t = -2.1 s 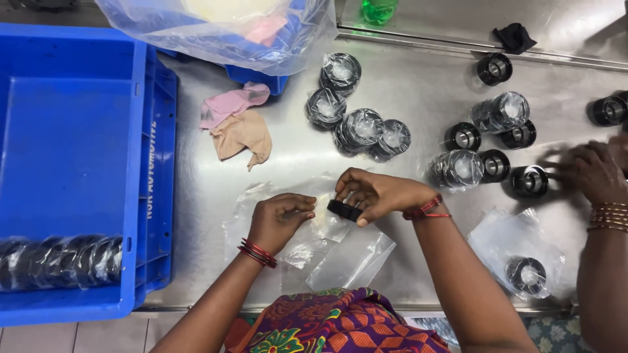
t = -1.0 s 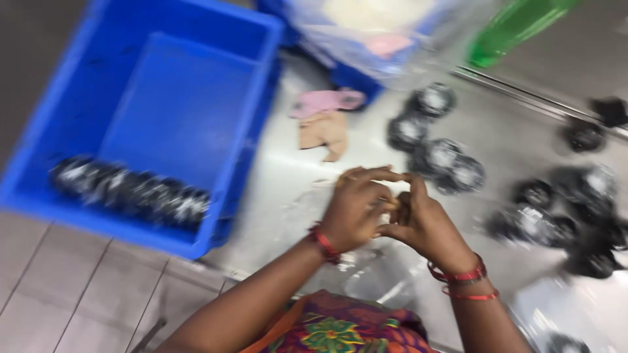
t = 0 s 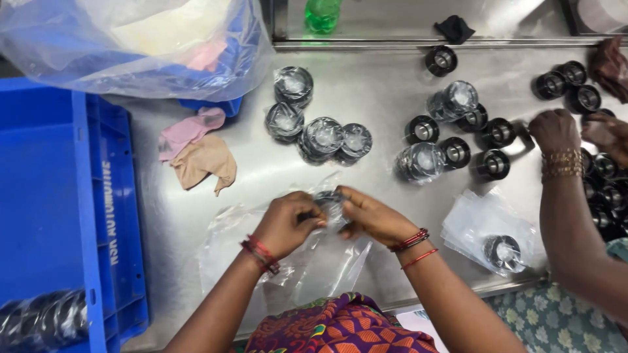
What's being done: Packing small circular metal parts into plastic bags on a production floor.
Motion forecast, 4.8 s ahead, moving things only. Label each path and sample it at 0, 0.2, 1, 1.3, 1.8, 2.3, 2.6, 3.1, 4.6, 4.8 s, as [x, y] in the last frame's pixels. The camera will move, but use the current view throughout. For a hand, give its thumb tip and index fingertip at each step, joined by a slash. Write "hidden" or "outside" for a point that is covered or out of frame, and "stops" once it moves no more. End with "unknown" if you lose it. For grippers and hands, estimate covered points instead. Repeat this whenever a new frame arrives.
black metal ring: [330, 207] [371, 149] [359, 136] stops
small clear plastic bag: [330, 209] [371, 149] [359, 137] stops
black metal ring: [422, 130] [422, 130] [422, 130] [422, 130] [422, 130] [422, 130] [422, 130] [422, 130] [294, 243] [276, 236]
small clear plastic bag: hidden [311, 209] [323, 205] [329, 206] [322, 223] [334, 228] [310, 225] [310, 224] [295, 243] [286, 238]
stack of bagged black rings: [420, 162] [420, 162] [420, 162] [420, 162] [420, 162] [420, 162] [420, 162] [386, 180] [373, 183] [373, 183]
left hand: [318, 225]/[318, 218] [297, 202]/[296, 184] [311, 199]/[311, 197] [314, 201]/[314, 199] [318, 188]/[318, 182] [324, 206]/[323, 194] [312, 226]/[303, 218] [311, 227]/[313, 224] [284, 228]/[286, 225] [268, 231]/[265, 229]
right hand: [342, 210]/[325, 204] [360, 154]/[361, 144] [351, 193]/[348, 174] [346, 185]/[342, 168] [335, 195]/[337, 195] [346, 208]/[358, 205] [404, 193]/[448, 159] [375, 200]/[405, 159] [302, 266]/[310, 231] [283, 242]/[304, 221]

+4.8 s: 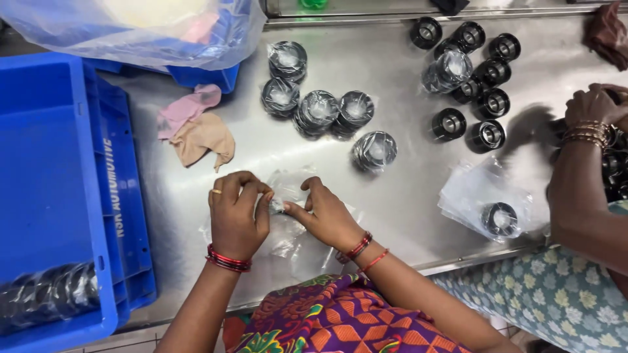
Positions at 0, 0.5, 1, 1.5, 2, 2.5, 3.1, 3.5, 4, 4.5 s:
black metal ring: [278, 206] [292, 210] [303, 215] [317, 227] [300, 221] [297, 202] [293, 179] [265, 137] stops
small clear plastic bag: [287, 201] [276, 224] [261, 223] [292, 235] [280, 227] [277, 221] [291, 179] [265, 137] stops
small clear plastic bag: hidden hidden hidden hidden hidden hidden hidden hidden [241, 228] [258, 228]
left hand: [269, 193]/[266, 191] [249, 221]/[249, 219] [237, 219]/[236, 216] [275, 232]/[273, 230] [257, 228]/[256, 226] [250, 211]/[250, 209] [242, 214]/[239, 204] [212, 236]/[186, 226] [220, 241]/[207, 225] [232, 221]/[241, 210]
right hand: [285, 208]/[304, 189] [285, 211]/[296, 189] [306, 218]/[300, 192] [322, 232]/[322, 204] [288, 238]/[291, 215] [255, 227]/[258, 194] [279, 188]/[280, 177] [273, 177]/[258, 161] [240, 237]/[243, 214] [273, 220]/[275, 217]

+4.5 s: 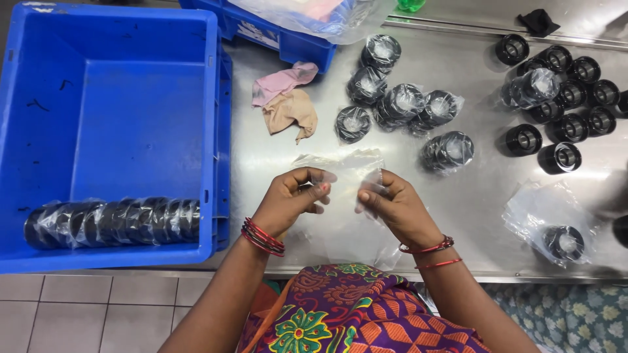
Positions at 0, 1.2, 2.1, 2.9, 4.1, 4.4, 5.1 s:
black metal ring: [522, 140] [522, 140] [522, 140] [522, 140] [479, 169] [461, 216] [419, 203]
small clear plastic bag: [343, 201] [410, 192] [424, 227] [423, 222] [418, 233] [423, 232] [424, 234]
left hand: [326, 188]/[331, 181] [397, 138]/[406, 161] [432, 203]/[429, 195] [428, 204]/[423, 195] [425, 209]/[421, 206] [425, 214]/[425, 210] [420, 202]/[422, 196]
right hand: [362, 195]/[360, 194] [408, 153]/[411, 162] [445, 217]/[438, 210] [444, 201]/[448, 207] [475, 182]/[491, 154] [478, 227]/[462, 188] [424, 210]/[424, 197]

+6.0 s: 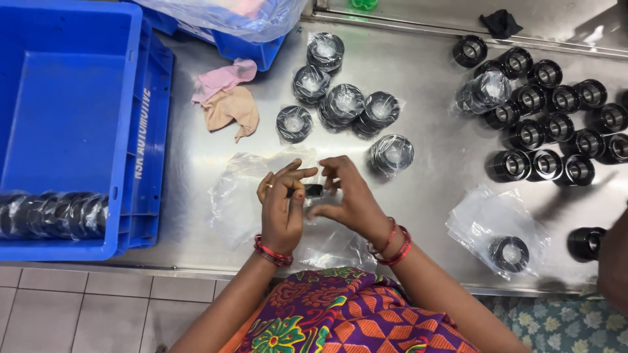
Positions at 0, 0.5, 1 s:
black metal ring: [313, 189] [312, 169] [310, 172]
small clear plastic bag: [316, 208] [315, 189] [319, 187]
left hand: [303, 188]/[306, 186] [299, 159]/[303, 161] [294, 158]/[298, 160]
right hand: [311, 209]/[320, 168] [331, 180]/[328, 172] [341, 181]/[341, 189]

